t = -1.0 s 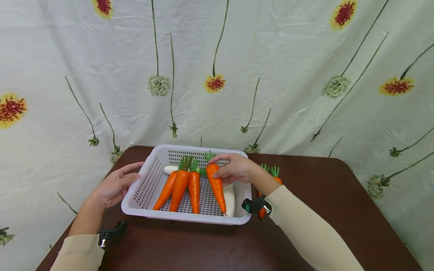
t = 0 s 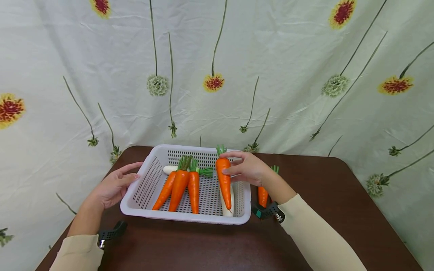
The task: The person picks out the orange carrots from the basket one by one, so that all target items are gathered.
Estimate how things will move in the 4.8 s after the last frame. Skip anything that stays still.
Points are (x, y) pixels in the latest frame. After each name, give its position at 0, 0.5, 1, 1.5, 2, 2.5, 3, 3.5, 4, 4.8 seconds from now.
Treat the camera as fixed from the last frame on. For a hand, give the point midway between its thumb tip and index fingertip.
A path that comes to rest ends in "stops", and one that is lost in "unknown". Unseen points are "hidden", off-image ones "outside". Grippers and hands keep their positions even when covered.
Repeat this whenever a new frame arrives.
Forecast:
orange carrot with bright green top: (224, 181) (232, 180) (241, 180) (252, 182) (263, 184) (272, 188) (280, 190) (286, 193) (289, 196) (287, 197)
right hand: (212, 164) (220, 162) (232, 162) (243, 165) (254, 167) (264, 171) (272, 174) (278, 178) (280, 181) (278, 182)

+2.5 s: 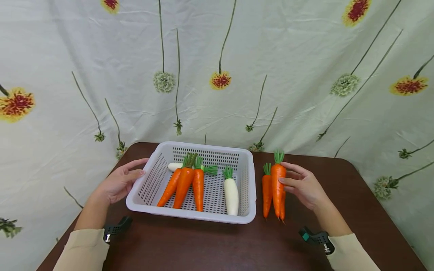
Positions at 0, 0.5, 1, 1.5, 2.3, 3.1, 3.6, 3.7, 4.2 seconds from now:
orange carrot with bright green top: (279, 188) (286, 191) (292, 194) stops
right hand: (269, 170) (278, 174) (284, 179) (285, 181) (283, 182) (285, 182) (286, 177) (285, 176) (274, 178)

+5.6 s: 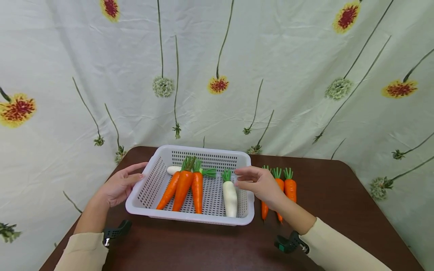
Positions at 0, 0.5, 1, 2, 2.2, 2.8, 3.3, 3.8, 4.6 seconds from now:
thick orange carrot with olive green top: (182, 189) (182, 189) (182, 189) (182, 189) (182, 189) (182, 189) (182, 189) (182, 188) (192, 185)
right hand: (226, 178) (212, 178) (202, 177) (181, 180) (179, 179) (175, 178) (174, 179) (174, 175) (179, 170)

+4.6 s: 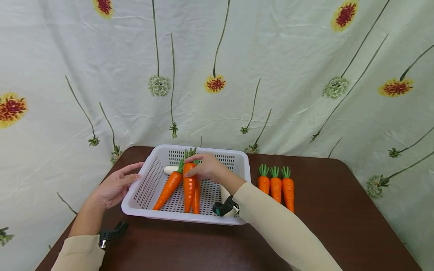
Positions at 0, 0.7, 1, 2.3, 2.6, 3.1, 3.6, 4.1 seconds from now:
thick orange carrot with olive green top: (189, 185) (196, 183) (199, 182) (214, 178) (218, 179) (226, 180) (234, 180) (248, 183)
right hand: (176, 170) (182, 165) (185, 163) (202, 159) (206, 160) (214, 160) (224, 161) (239, 163)

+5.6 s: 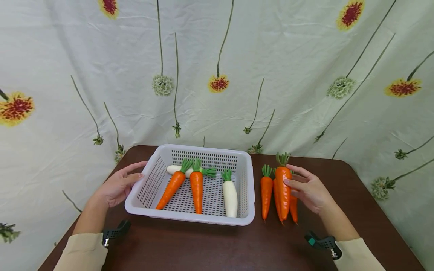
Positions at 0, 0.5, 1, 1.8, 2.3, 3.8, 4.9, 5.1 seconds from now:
thick orange carrot with olive green top: (283, 191) (291, 194) (300, 196) (306, 197) (305, 198) (304, 198) (306, 191) (306, 191)
right hand: (275, 172) (283, 176) (292, 179) (296, 181) (295, 183) (296, 184) (286, 176) (281, 176)

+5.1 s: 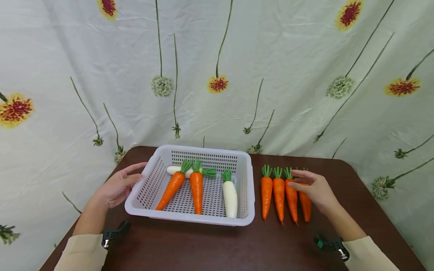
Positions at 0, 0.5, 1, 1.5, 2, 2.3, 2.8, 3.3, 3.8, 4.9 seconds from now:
right hand: (281, 176) (268, 177) (254, 177) (240, 175) (226, 173) (217, 173) (205, 173) (195, 172) (189, 170) (185, 179)

